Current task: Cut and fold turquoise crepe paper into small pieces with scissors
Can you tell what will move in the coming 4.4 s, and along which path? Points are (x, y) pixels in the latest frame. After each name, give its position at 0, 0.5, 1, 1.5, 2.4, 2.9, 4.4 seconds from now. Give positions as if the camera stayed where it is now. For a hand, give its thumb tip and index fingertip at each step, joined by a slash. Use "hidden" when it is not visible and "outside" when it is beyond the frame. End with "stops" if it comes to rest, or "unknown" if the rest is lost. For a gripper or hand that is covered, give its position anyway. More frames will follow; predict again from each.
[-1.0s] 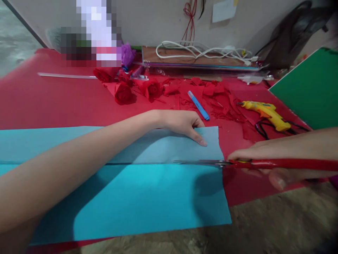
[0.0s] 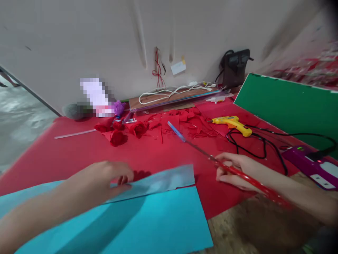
turquoise crepe paper strip: (103, 220) (77, 241) (70, 245) (74, 244) (91, 246) (142, 188) (169, 130)
scissors with red and yellow handles: (224, 166) (205, 175) (199, 184) (194, 177) (190, 179) (205, 89) (257, 178)
left hand: (125, 186)/(127, 191) outside/(137, 249) outside/(133, 253) outside/(133, 250) (108, 213)/(118, 194) (155, 161)/(152, 165) (198, 150)/(199, 152)
right hand: (219, 175)/(216, 165) (200, 180)/(197, 173) (199, 192)/(194, 184) (191, 186)/(188, 176) (194, 187)/(186, 177) (204, 97)/(201, 83) (263, 182)/(243, 167)

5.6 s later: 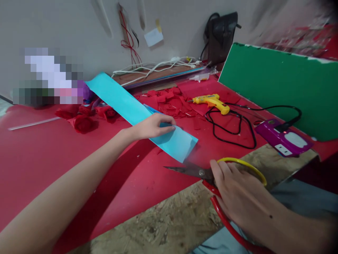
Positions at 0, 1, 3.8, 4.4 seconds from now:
turquoise crepe paper strip: (137, 114) (134, 114) (71, 191) (94, 185)
scissors with red and yellow handles: (214, 179) (217, 177) (202, 152) (203, 157)
left hand: (175, 128)/(174, 131) (175, 130)/(174, 130) (51, 164)/(66, 160) (152, 146)/(154, 147)
right hand: (221, 185)/(212, 162) (238, 179)/(217, 161) (218, 143)/(196, 142) (214, 158)/(195, 148)

